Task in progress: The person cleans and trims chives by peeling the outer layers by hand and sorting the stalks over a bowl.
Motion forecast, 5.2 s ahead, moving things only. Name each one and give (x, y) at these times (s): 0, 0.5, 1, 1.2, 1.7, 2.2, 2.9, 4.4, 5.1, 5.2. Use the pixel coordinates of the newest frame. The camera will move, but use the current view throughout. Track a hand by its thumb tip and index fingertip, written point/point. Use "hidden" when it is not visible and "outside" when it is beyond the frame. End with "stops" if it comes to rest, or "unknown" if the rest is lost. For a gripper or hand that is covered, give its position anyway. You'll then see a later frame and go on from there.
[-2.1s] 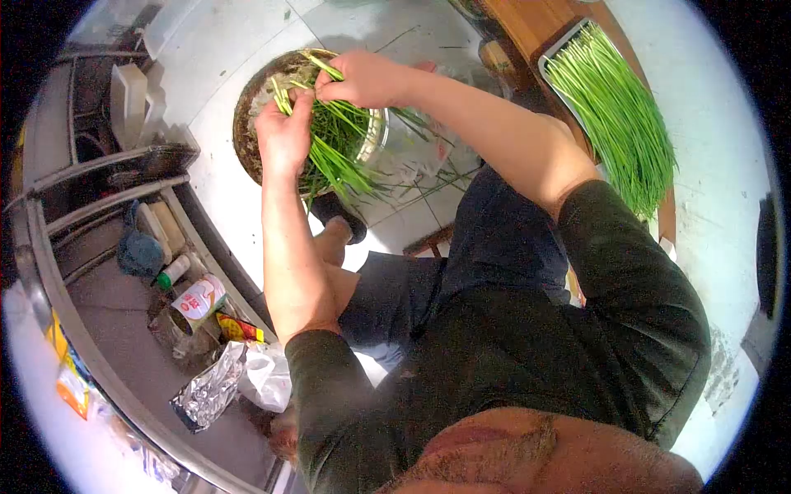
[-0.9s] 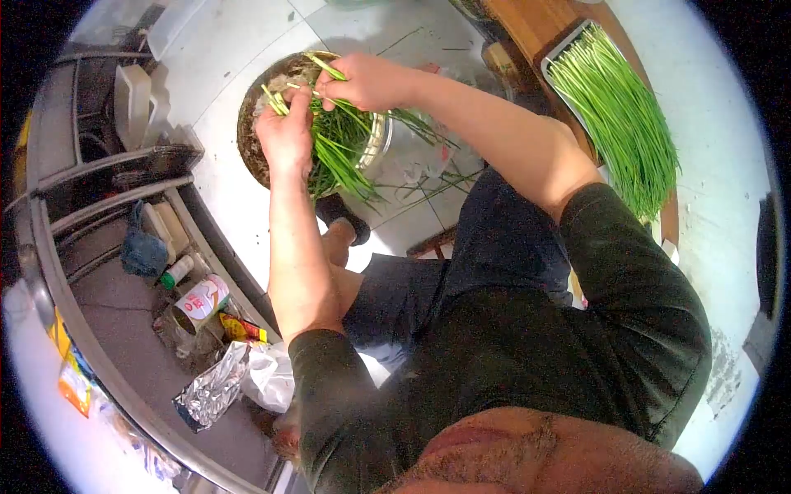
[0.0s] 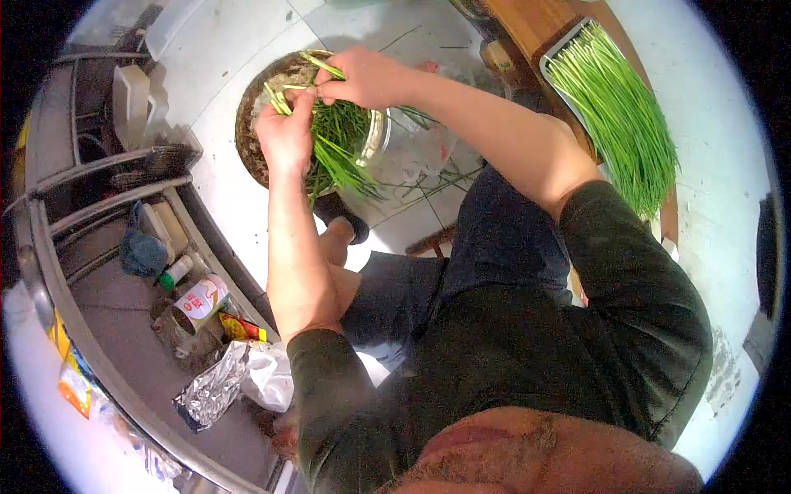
bunch of green chives: (325, 151) (323, 152) (314, 158) (312, 160) (319, 155) (323, 151) (326, 156) (323, 141) (330, 148) (330, 148)
single chive stalk: (358, 85) (358, 84) (361, 84) (361, 83) (363, 80) (361, 81) (359, 78) (362, 102) (360, 109) (357, 112)
left hand: (307, 92)/(308, 95) (293, 92)/(298, 101) (279, 96)/(283, 99) (285, 98)/(286, 102) (280, 92)/(290, 90) (278, 89)/(298, 86) (299, 87)/(310, 91) (269, 92)/(281, 93) (312, 85)/(315, 87) (306, 86)/(311, 90)
right hand: (325, 94)/(329, 92) (323, 95)/(329, 95) (327, 91)/(334, 94) (327, 90)/(334, 93) (330, 84)/(337, 86) (322, 87)/(326, 86) (317, 77)/(310, 68) (327, 115)/(305, 99) (333, 118)/(316, 107) (319, 108)/(309, 101)

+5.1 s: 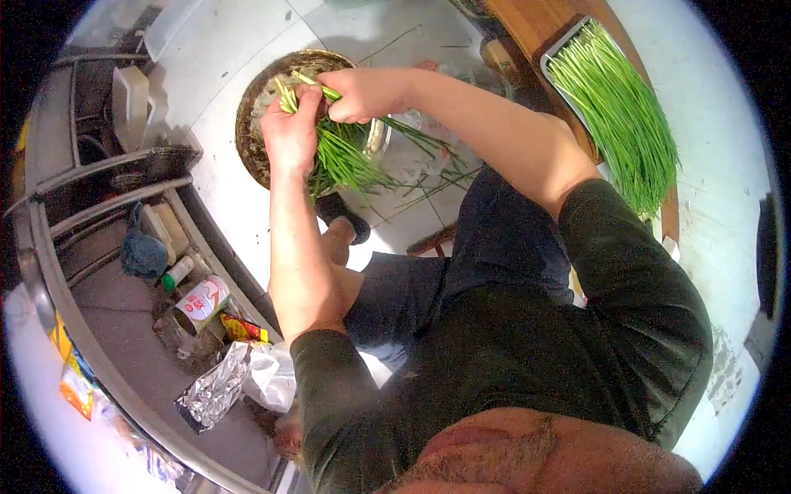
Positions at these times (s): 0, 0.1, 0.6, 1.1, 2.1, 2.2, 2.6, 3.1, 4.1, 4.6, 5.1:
bunch of green chives: (331, 148) (331, 148) (325, 148) (312, 150) (328, 147) (328, 147) (327, 153) (312, 153) (327, 147) stops
single chive stalk: (361, 109) (358, 111) (346, 106) (344, 87) (341, 105) (341, 105) (338, 102) (345, 89) (333, 92) stops
left hand: (312, 85)/(315, 87) (307, 86)/(312, 90) (300, 90)/(303, 96) (255, 98)/(259, 102) (300, 85)/(304, 92) (303, 91)/(306, 97) (302, 96)/(301, 104) (254, 97)/(258, 105) (300, 89)/(300, 94) (293, 89)/(296, 97) (290, 91)/(294, 95)
right hand: (334, 118)/(316, 107) (320, 108)/(310, 101) (323, 100)/(320, 90) (324, 89)/(325, 81) (319, 98)/(321, 91) (320, 100)/(321, 91) (322, 97)/(321, 89) (326, 83)/(325, 79) (319, 93)/(318, 87) stops

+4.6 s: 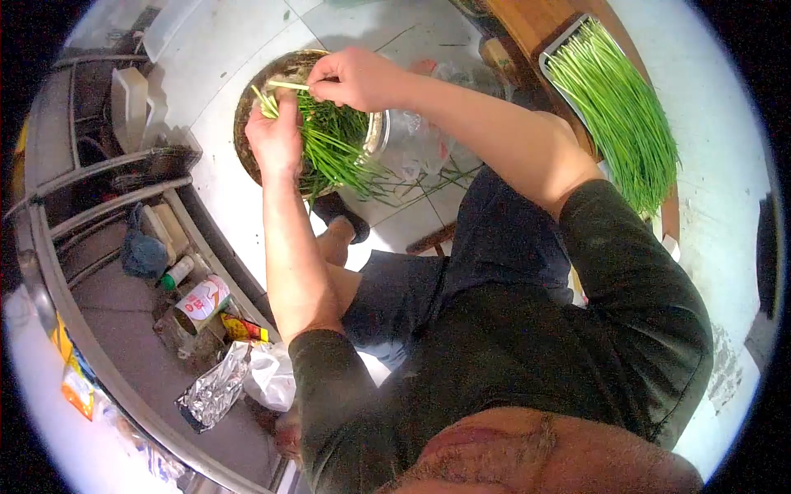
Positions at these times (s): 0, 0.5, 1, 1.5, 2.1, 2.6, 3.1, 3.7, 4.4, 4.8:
left hand: (289, 90)/(293, 97) (287, 92)/(291, 95) (283, 92)/(289, 100) (281, 93)/(287, 103) (284, 95)/(283, 88) (281, 98)/(282, 97) (280, 99)/(282, 101) (276, 91)/(281, 103) (275, 92)/(282, 99) (262, 94)/(272, 102)
right hand: (316, 94)/(315, 89) (317, 98)/(316, 91) (320, 95)/(318, 87) (324, 101)/(319, 93) (324, 100)/(321, 92) (314, 106)/(322, 109) (308, 101)/(314, 111) (311, 95)/(316, 100) stops

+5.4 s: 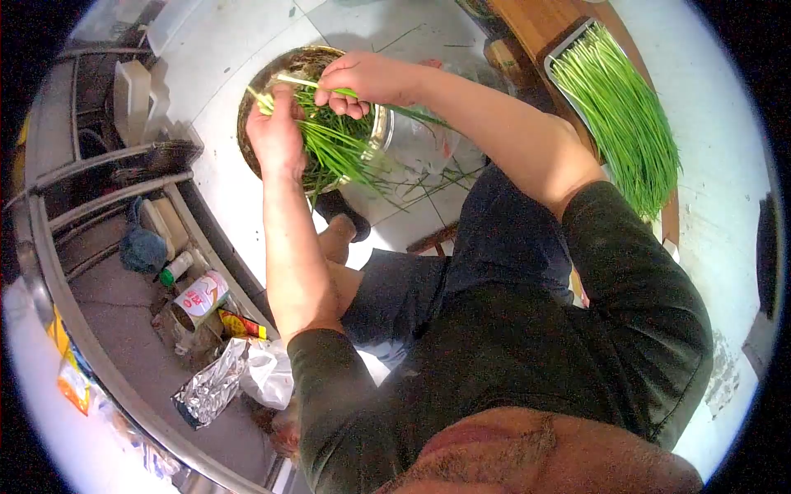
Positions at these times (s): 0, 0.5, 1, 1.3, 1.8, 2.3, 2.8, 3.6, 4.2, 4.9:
single chive stalk: (349, 93) (343, 88) (338, 92) (339, 87) (342, 79) (333, 105) hidden hidden hidden hidden
left hand: (282, 85)/(289, 90) (297, 83)/(296, 84) (288, 86)/(285, 89) (283, 88)/(279, 90) (280, 87)/(286, 93) (302, 81)/(306, 84) (297, 88)/(307, 84) (288, 90)/(299, 77) (222, 103)/(260, 85) (239, 100)/(260, 78)
right hand: (324, 89)/(324, 106) (319, 89)/(328, 94) (319, 95)/(328, 96) (323, 93)/(329, 89) (322, 84)/(331, 80) (324, 97)/(331, 90) (308, 82)/(308, 66) (312, 93)/(312, 72) (311, 156)/(315, 147) (288, 136)/(297, 155)

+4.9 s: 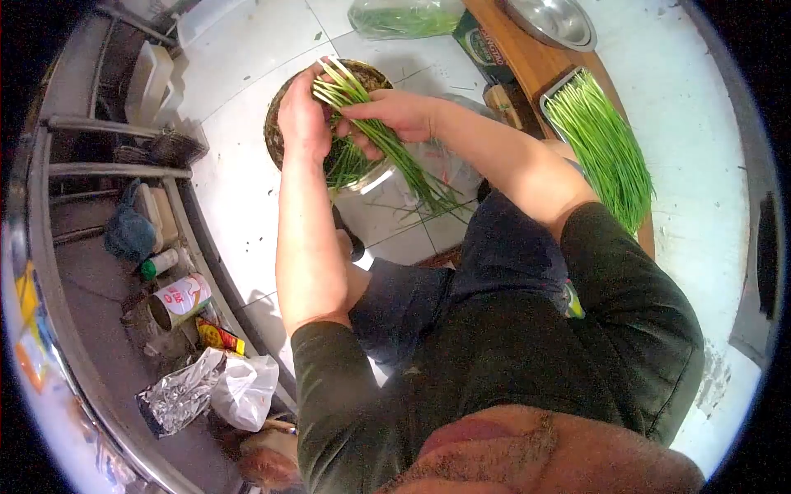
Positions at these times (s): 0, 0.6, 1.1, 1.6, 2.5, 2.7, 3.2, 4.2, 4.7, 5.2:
bunch of green chives: (377, 130) (387, 122) (390, 121) (389, 122) (393, 120) (393, 120) (388, 119) (433, 81) (511, 42) hidden
left hand: (306, 74)/(324, 63) (335, 71)/(340, 85) (344, 85)/(347, 91) (326, 75)/(330, 76) (315, 85)/(308, 92) (316, 81)/(306, 93) (295, 79)/(278, 80) (342, 57)/(347, 52) (301, 78)/(289, 76) (330, 90)/(323, 93)
right hand: (343, 113)/(344, 134) (352, 84)/(346, 107) (349, 93)/(347, 105) (351, 100)/(348, 113) (352, 107)/(360, 114) (351, 112)/(358, 114) (346, 120)/(357, 124) (395, 92)/(407, 93) (461, 28)/(472, 40) (633, 101)/(639, 105)

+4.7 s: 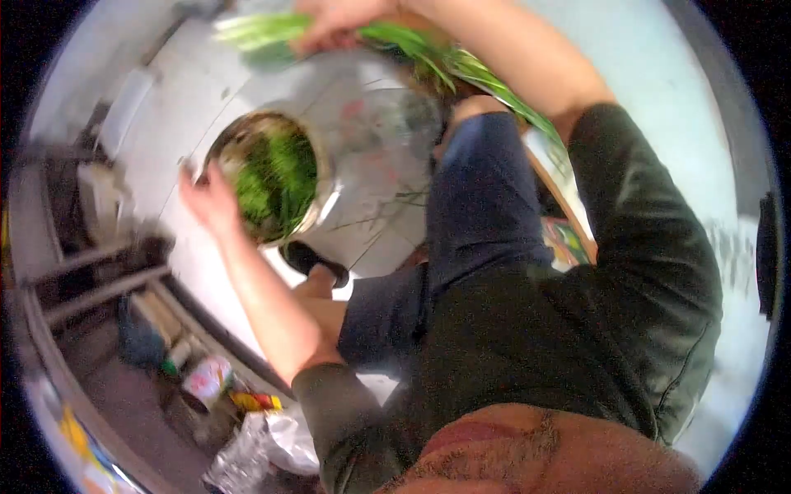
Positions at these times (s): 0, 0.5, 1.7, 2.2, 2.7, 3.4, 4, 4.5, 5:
clear plastic bag with red print: (377, 133) (377, 133) (377, 133) (377, 133) (377, 133) (369, 121) (360, 112) (368, 113) (360, 92)
left hand: (205, 162)/(196, 162) (232, 160)/(231, 162) (223, 173)/(243, 144) (192, 188)/(210, 141) unknown
right hand: (302, 50)/(322, 53) (535, 18)/(544, 20) (211, 141)/(221, 130) (195, 155)/(192, 125) unknown

